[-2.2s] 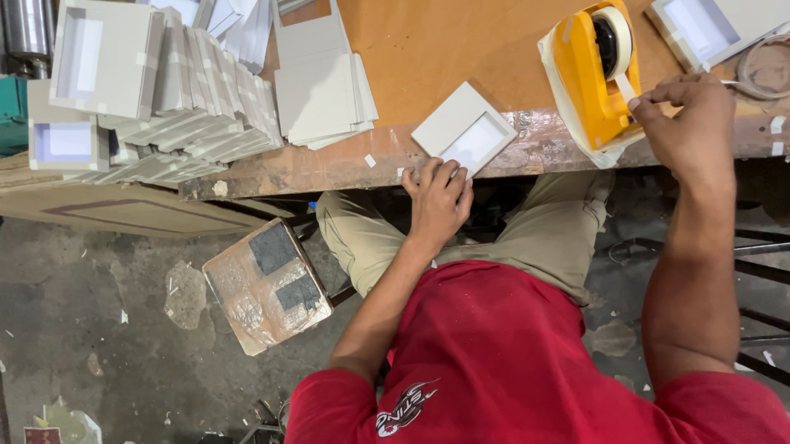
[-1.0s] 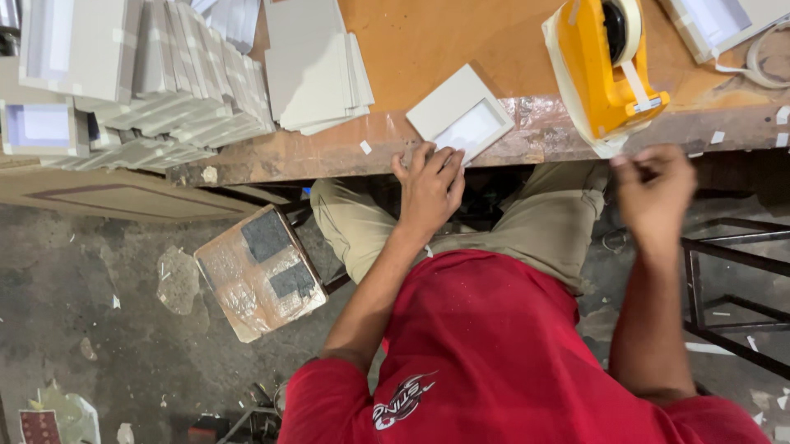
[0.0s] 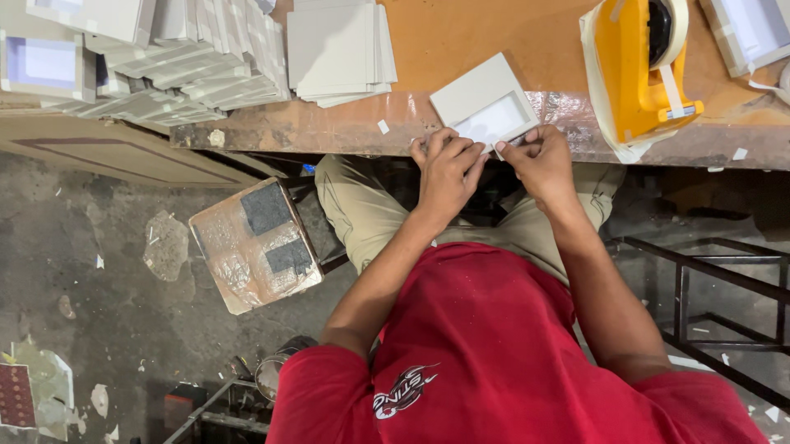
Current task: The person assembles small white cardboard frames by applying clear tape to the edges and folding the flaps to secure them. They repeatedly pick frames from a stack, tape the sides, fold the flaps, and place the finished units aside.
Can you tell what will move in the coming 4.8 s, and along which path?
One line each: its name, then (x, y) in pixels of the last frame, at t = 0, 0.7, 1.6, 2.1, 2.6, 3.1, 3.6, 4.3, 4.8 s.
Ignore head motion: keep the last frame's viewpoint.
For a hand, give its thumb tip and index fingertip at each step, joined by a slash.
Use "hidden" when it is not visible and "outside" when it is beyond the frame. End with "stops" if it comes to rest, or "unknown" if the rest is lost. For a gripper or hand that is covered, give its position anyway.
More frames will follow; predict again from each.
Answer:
small white cardboard window box: (484, 105) (485, 106) (491, 108) (497, 104) (501, 108) (509, 115) (526, 144) (456, 86) (440, 85)
roll of tape: (665, 30) (665, 30) (665, 30) (665, 30) (665, 30) (665, 30) (665, 30) (687, 26) (672, 24)
short piece of tape: (497, 147) (493, 148) (496, 157) (499, 156) (500, 155) (511, 158) hidden hidden hidden
short piece of tape: hidden hidden hidden hidden hidden hidden hidden (702, 78) (695, 141)
left hand: (485, 159)/(482, 148) (485, 161)/(483, 150) (478, 170)/(490, 144) (490, 165)/(495, 147) (479, 168)/(493, 141) (488, 173)/(501, 146) (479, 182)/(486, 154) (430, 137)/(440, 124) (409, 133)/(425, 121)
right hand: (501, 144)/(526, 139) (496, 145)/(521, 143) (500, 158)/(506, 154) (501, 159)/(502, 157) (500, 155)/(505, 156) (514, 162)/(517, 166) (574, 133)/(591, 138) (713, 96)/(715, 100) (712, 157)/(722, 156)

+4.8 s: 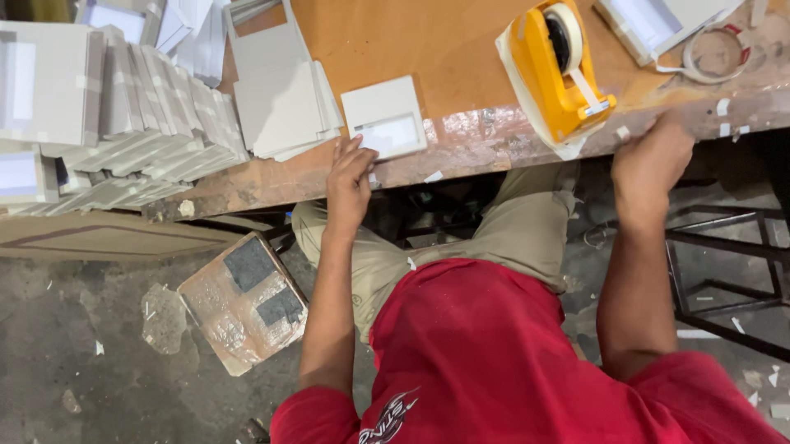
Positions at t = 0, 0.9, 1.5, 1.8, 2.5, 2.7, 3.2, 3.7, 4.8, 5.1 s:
small white cardboard window box: (384, 120) (412, 102) (411, 105) (411, 106) (414, 110) (415, 110) (432, 115) (443, 118) (459, 155) (432, 134)
short piece of tape: (623, 132) (441, 135) (439, 133) (438, 132) (442, 139) (441, 140) (450, 118) (451, 113) (467, 167) hidden
left hand: (364, 167)/(375, 154) (431, 143)/(426, 134) (431, 147)/(424, 138) (430, 149)/(423, 139) (430, 153)/(422, 139) (424, 155)/(400, 88) (444, 144)/(387, 100) (440, 140)/(423, 115) (454, 197)/(429, 146) (439, 183)/(393, 118)
right hand: (642, 144)/(649, 141) (447, 134)/(465, 129) (441, 131)/(462, 131) (442, 132)/(463, 133) (441, 138)/(464, 136) (442, 140)/(463, 139) (450, 118)/(470, 113) (452, 112)/(472, 97) (483, 144)/(488, 132) (501, 134)/(516, 123)

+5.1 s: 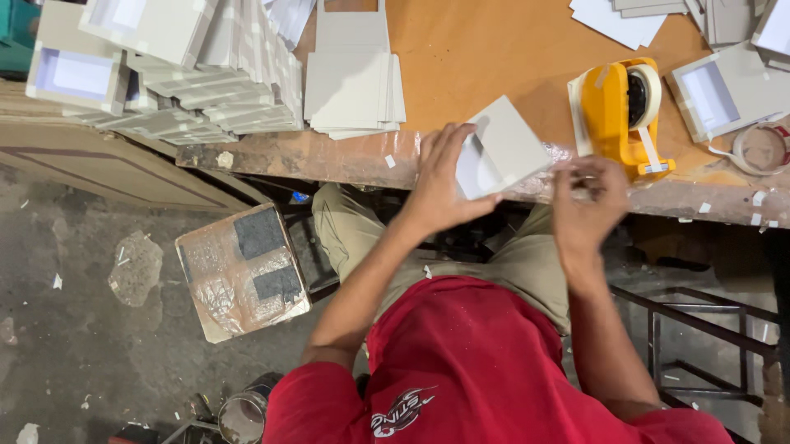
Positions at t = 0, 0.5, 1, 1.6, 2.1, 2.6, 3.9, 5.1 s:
small white cardboard window box: (500, 149) (466, 127) (475, 125) (472, 126) (471, 126) (474, 133) (483, 140) (487, 173)
roll of tape: (642, 96) (643, 94) (658, 94) (649, 92) (649, 92) (649, 92) (649, 92) (656, 99)
short piece of tape: hidden (644, 139) (670, 138) (659, 189) (563, 214) (491, 169) (497, 172) hidden
left hand: (496, 198)/(472, 124) (438, 113)/(467, 88) (436, 147)/(442, 129) (431, 149)/(433, 131) (468, 168)/(460, 127) (480, 176)/(464, 138) (480, 183)/(464, 100) (457, 211)/(487, 153)
right hand: (563, 167)/(581, 160) (649, 159)/(655, 158) (676, 151)/(685, 149) (662, 199)/(688, 205) (569, 231)/(575, 214) (495, 171)/(494, 174) (500, 167)/(497, 165) (677, 144)/(680, 144)

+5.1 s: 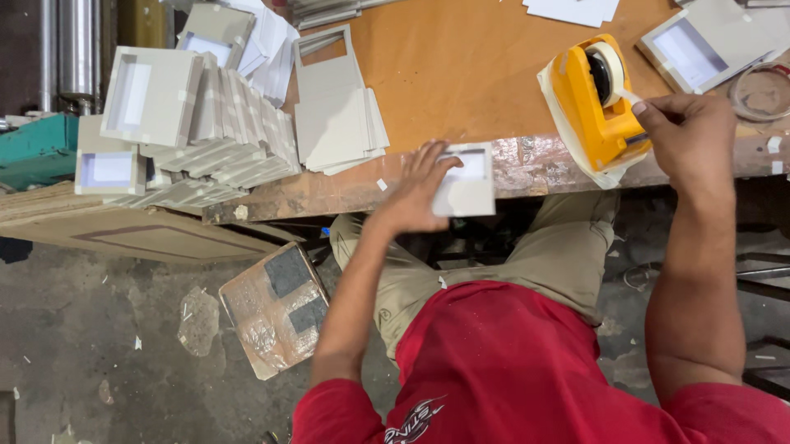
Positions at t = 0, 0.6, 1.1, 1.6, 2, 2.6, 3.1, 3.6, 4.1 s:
small white cardboard window box: (462, 180) (445, 156) (443, 153) (445, 151) (445, 151) (446, 151) (455, 165) (456, 163) (432, 134)
short piece of tape: (631, 99) (640, 151) (578, 198) (460, 177) (458, 177) (462, 183) (462, 195) hidden hidden
left hand: (443, 221)/(456, 162) (421, 211)/(438, 138) (464, 188)/(428, 115) (457, 187)/(426, 119) (455, 188)/(428, 119) (458, 190)/(426, 122) (460, 207)/(419, 132) (454, 218)/(431, 130) (375, 114)/(435, 91)
right hand: (639, 111)/(644, 110) (646, 160)/(676, 161) (579, 199)/(596, 198) (463, 177)/(481, 178) (461, 178)/(480, 182) (465, 186)/(477, 182) (473, 195)/(476, 186) (593, 137)/(604, 125) (630, 116)/(636, 119)

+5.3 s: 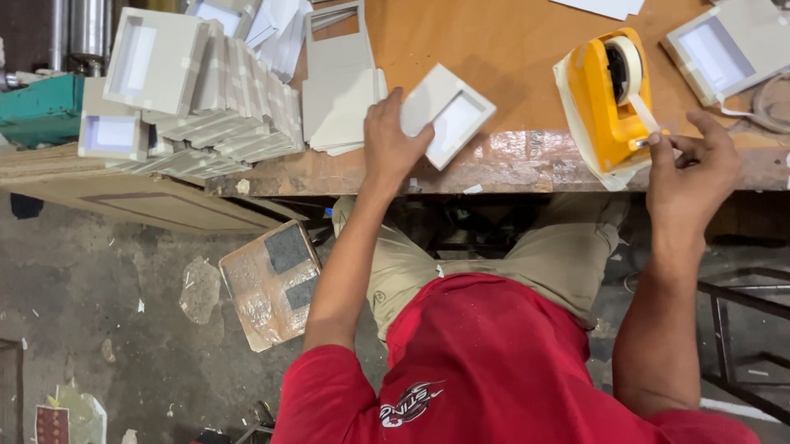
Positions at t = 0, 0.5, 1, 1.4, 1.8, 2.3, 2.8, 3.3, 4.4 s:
small white cardboard window box: (447, 116) hidden hidden hidden (130, 48) stops
flat cardboard blank with window: (339, 75) (339, 75) (339, 75) (337, 76) (341, 71) (328, 57) (427, 138) (462, 179) (429, 169)
right hand: (655, 143)/(687, 122) (648, 156)/(669, 134) (651, 155)/(674, 136) (659, 152)/(685, 129) (653, 155)/(671, 137) (657, 148)/(683, 125) (495, 161)/(500, 144) (511, 138)/(504, 114) (491, 198)/(488, 169)

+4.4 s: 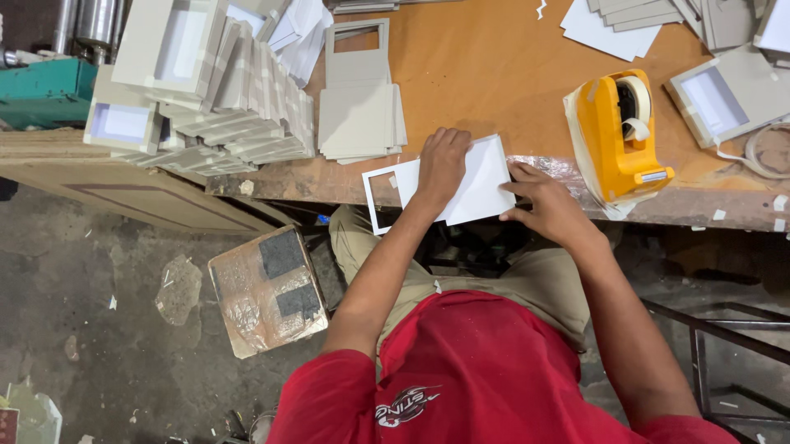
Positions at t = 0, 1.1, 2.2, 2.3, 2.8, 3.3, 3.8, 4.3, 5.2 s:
flat cardboard blank with window: (442, 185) (443, 188) (445, 187) (442, 190) (441, 183) (441, 179) (439, 184) (437, 185) (471, 226)
short piece of tape: hidden (657, 152) (661, 210) (657, 233) (580, 203) (533, 197) (519, 195) (516, 196) hidden
left hand: (468, 145)/(469, 143) (472, 150)/(472, 148) (474, 152)/(472, 148) (475, 152)/(473, 147) (476, 166)/(484, 158) (480, 192)/(481, 191) (482, 199)/(482, 195) (482, 200)/(482, 198) (478, 173)/(474, 169)
right hand: (506, 217)/(504, 189) (672, 162)/(674, 162) (664, 223)/(677, 226) (664, 241)/(684, 238) (589, 210)/(585, 210) (547, 196)/(539, 194) (530, 195)/(530, 198) (524, 194)/(526, 199) (505, 177)/(508, 167)

